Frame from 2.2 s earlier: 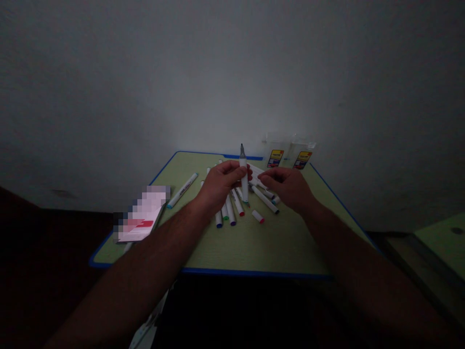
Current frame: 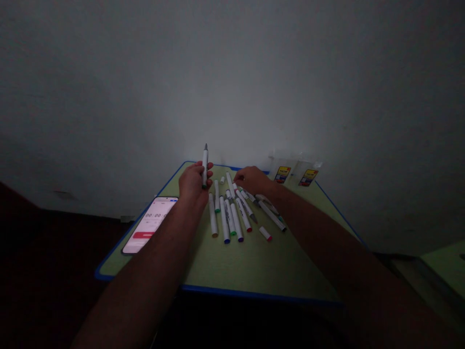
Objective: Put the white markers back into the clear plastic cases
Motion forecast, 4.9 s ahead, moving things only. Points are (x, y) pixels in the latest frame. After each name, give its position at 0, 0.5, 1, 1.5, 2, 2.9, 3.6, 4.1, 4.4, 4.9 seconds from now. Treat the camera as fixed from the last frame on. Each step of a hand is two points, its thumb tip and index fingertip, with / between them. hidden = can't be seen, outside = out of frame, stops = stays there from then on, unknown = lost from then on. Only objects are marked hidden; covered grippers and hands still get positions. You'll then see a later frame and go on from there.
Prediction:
white marker with teal-green end: (205, 167) (203, 166) (224, 170) (253, 185) (254, 183) (253, 183) (253, 182) (252, 181) (252, 180) (248, 180)
white cap with bright green end: (222, 179) (220, 178) (252, 176) (282, 186) (286, 188) (293, 180) (286, 184) (283, 183) (284, 184) (279, 186)
left hand: (208, 170)/(203, 161) (205, 168)/(201, 161) (225, 174)/(223, 167) (252, 188)/(249, 184) (251, 187)/(246, 182) (251, 189)/(243, 181) (254, 188)/(243, 178) (252, 185)/(243, 177) (251, 184)/(242, 177) (244, 182)/(236, 172)
right hand: (237, 182)/(234, 183) (226, 185)/(219, 183) (249, 182)/(247, 172) (276, 191)/(277, 182) (277, 188)/(281, 186) (288, 181)/(290, 177) (283, 187)/(284, 180) (280, 187)/(283, 180) (280, 188)/(281, 181) (275, 192)/(275, 183)

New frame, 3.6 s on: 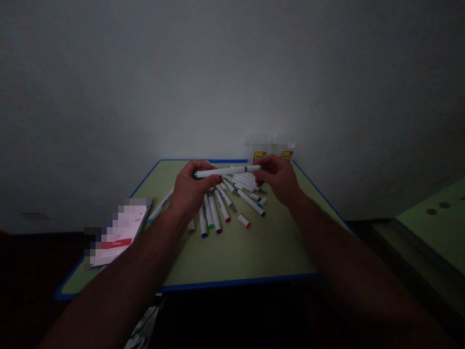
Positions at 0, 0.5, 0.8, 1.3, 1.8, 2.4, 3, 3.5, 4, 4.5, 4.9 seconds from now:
white marker with teal-green end: (222, 172) (220, 171) (221, 170) (216, 170) (216, 172) (218, 171) (219, 172) (218, 175) (206, 177) (197, 174) (199, 171)
white cap with bright green end: (254, 169) (250, 168) (251, 169) (245, 171) (243, 178) (248, 174) (248, 173) (242, 169) (215, 151) (198, 144) (197, 144)
left hand: (222, 178)/(210, 168) (219, 175)/(210, 168) (219, 174)/(209, 168) (213, 172)/(203, 163) (210, 173)/(202, 163) (216, 175)/(207, 167) (219, 176)/(210, 168) (213, 184)/(215, 175) (211, 174)/(212, 155) (199, 167)/(198, 151) (200, 168)/(198, 151)
right hand: (252, 172)/(254, 165) (250, 173)/(253, 165) (249, 174)/(252, 166) (244, 179)/(245, 169) (239, 190)/(240, 176) (243, 180)/(243, 171) (244, 178)/(244, 171) (240, 173)/(237, 163) (224, 166)/(222, 164) (227, 188)/(222, 185) (222, 183)/(218, 183)

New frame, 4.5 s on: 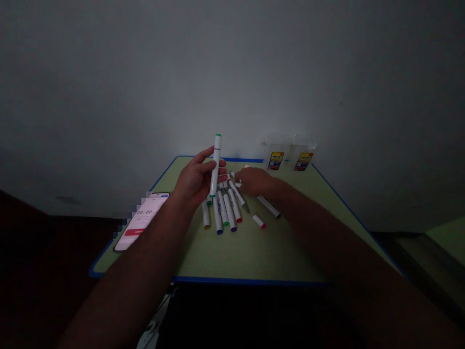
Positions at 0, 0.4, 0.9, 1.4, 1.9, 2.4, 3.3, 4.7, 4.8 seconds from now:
white marker with teal-green end: (215, 171) (217, 168) (214, 168) (217, 168) (218, 170) (217, 171) (234, 178) (228, 171) (228, 170)
white cap with bright green end: (218, 142) (217, 141) (212, 141) (215, 143) (215, 143) (214, 147) (259, 160) (253, 197) (253, 197)
white cap with teal-green end: (238, 183) (236, 179) (226, 193) (227, 193) (227, 191) (226, 187) (256, 153) (252, 173) (251, 173)
left hand: (218, 164)/(217, 148) (218, 165)/(216, 148) (216, 162)/(215, 148) (217, 163)/(218, 150) (219, 162)/(219, 150) (219, 164)/(218, 152) (240, 183)/(244, 174) (233, 177)/(233, 167) (233, 175)/(232, 165)
right hand: (241, 187)/(237, 183) (239, 181)/(235, 181) (229, 195)/(226, 193) (229, 194)/(226, 192) (226, 196)/(224, 193) (228, 198)/(227, 193) (251, 162)/(251, 159) (249, 177)/(246, 172) (248, 177)/(245, 171)

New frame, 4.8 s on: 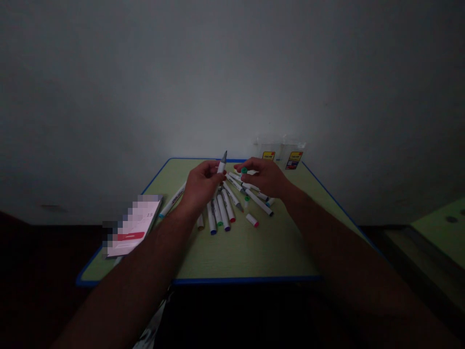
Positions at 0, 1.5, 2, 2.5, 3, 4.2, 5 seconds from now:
white marker with teal-green end: (220, 171) (230, 179) stops
white cap with teal-green end: (243, 173) (250, 160) (243, 167) (241, 170) stops
left hand: (226, 176)/(224, 166) (234, 181)/(235, 171) (234, 185)/(236, 173) (233, 184)/(236, 173) (232, 181)/(236, 173) (230, 182)/(231, 177) (229, 182)/(230, 178)
right hand: (240, 176)/(238, 171) (251, 157)/(254, 154) (244, 165)/(247, 160) (242, 167)/(248, 164) (244, 165)/(246, 164) stops

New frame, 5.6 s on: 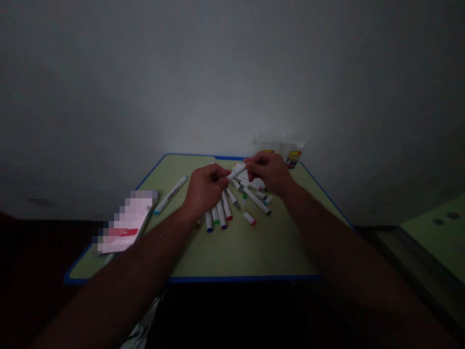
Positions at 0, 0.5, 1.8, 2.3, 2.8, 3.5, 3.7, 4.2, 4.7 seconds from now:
white marker with teal-green end: (230, 176) (239, 170) (264, 147) (323, 116) (300, 140) (300, 149) stops
white cap with teal-green end: (240, 168) (253, 159) (287, 136) (342, 108) (325, 122) (302, 140) stops
left hand: (230, 180)/(231, 176) (234, 177)/(235, 174) (228, 176)/(229, 171) (232, 181)/(230, 179) (232, 182)/(231, 181) (228, 180)/(228, 180) (225, 180)/(226, 179) (220, 176)/(221, 175) (217, 173)/(218, 172)
right hand: (243, 164)/(245, 165) (255, 157)/(256, 153) (289, 133)/(289, 130) (343, 103)/(347, 101) (297, 130)/(296, 127) (273, 148)/(273, 152) (267, 164)/(267, 169) (266, 177)/(264, 178) (261, 179)/(262, 181)

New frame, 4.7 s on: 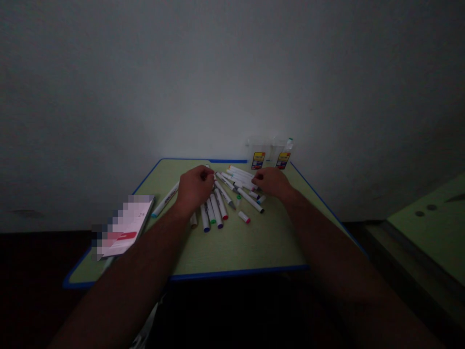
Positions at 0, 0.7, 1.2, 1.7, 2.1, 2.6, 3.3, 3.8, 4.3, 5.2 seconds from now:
white marker with dark blue end: (250, 199) (250, 199) (250, 199) (252, 199) (242, 176) (233, 178) (234, 173) (232, 173) (232, 174) (203, 158)
left hand: (212, 175)/(213, 175) (213, 177)/(214, 176) (213, 178)/(215, 177) (215, 178)/(216, 177) (228, 178)/(228, 177) (236, 185)/(235, 175) (233, 183)/(233, 170) (233, 182)/(232, 175) (231, 189)/(235, 173) (209, 169)/(207, 163)
right hand: (254, 180)/(255, 182) (253, 182)/(253, 184) (245, 196)/(249, 194) (245, 195)/(249, 195) (239, 171)/(243, 178) (232, 174)/(234, 180) (232, 175)/(235, 178) (232, 175)/(234, 178) (234, 175)/(235, 177) (260, 171)/(257, 171)

